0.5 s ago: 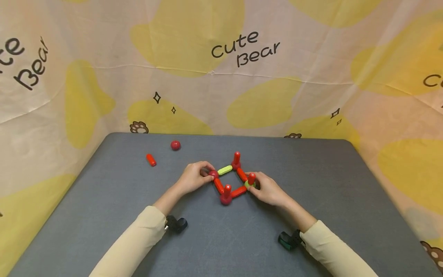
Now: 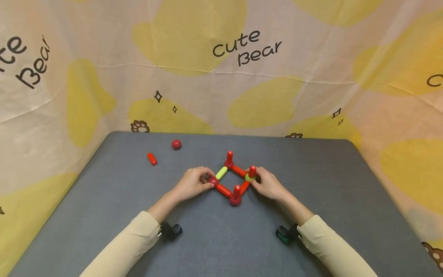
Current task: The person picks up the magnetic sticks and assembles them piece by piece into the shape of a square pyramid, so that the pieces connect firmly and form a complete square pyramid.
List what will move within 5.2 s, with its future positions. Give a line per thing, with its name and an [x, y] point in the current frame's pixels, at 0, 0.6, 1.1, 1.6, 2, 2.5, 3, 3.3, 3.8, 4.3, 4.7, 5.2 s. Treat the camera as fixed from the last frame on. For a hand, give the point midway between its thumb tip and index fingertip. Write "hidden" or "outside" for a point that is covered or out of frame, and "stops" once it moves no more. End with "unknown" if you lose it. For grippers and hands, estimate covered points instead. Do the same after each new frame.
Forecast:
red magnetic stick: [152, 158] [152, 158] [152, 158] [152, 158] [152, 158] [152, 160] [155, 162] [156, 162] [158, 160] [170, 159] [186, 164] [203, 170]
left hand: [212, 182] [205, 179] [179, 161] [153, 149] [148, 151] [151, 159] [153, 162] [154, 163] [155, 162] [169, 162] [185, 168] [202, 174]

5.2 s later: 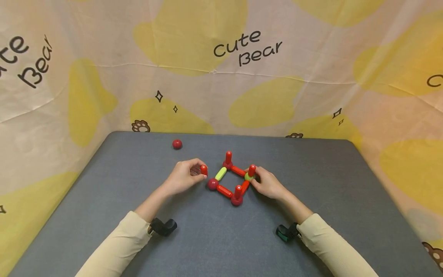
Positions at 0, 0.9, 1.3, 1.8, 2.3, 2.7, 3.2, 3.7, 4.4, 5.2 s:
red magnetic stick: [204, 170] [214, 176] [214, 178] [218, 182] [219, 183] [220, 182] [219, 184] [223, 182] [226, 179] [227, 179]
left hand: [203, 174] [213, 179] [213, 184] [216, 189] [217, 191] [217, 184] [218, 186] [222, 184] [225, 181] [225, 180]
right hand: [245, 176] [245, 176] [246, 174] [244, 169] [245, 167] [250, 174] [245, 188] [242, 185] [239, 183] [239, 181]

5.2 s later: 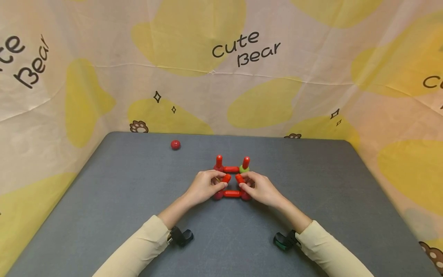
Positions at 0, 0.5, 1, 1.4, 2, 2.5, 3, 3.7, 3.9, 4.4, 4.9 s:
left hand: [224, 181] [213, 162] [218, 160] [222, 164] [225, 169] [225, 169] [225, 169] [225, 169] [225, 169] [220, 165] [196, 144]
right hand: [237, 182] [248, 163] [242, 163] [239, 166] [236, 170] [236, 170] [237, 168] [243, 170] stops

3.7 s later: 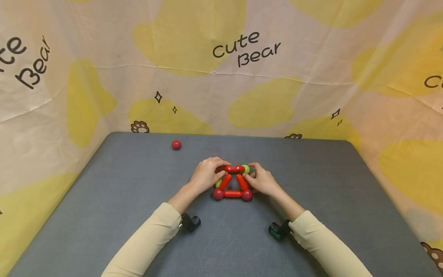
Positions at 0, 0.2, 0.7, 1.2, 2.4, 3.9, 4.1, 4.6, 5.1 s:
red magnetic ball: [176, 145] [176, 145] [176, 145] hidden [178, 146] [225, 159] [228, 162] [234, 168] [233, 168]
left hand: [226, 169] [226, 169] [220, 166] [197, 145] [179, 145] [224, 160] [228, 162] [232, 168] [232, 169]

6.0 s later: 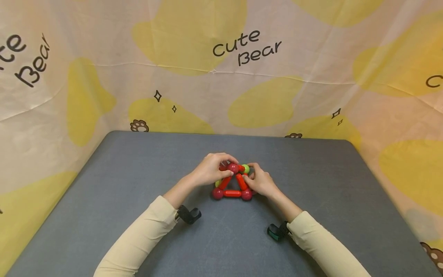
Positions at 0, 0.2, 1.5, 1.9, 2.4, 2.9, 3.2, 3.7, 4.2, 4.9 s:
left hand: [233, 169] [232, 170] [231, 170] [230, 171] [230, 171] [230, 171] [230, 171] [230, 171] [227, 171] [213, 186]
right hand: [243, 172] [243, 172] [239, 167] [236, 169] [235, 171] [235, 171] [239, 173] [235, 181] [237, 180] [244, 188]

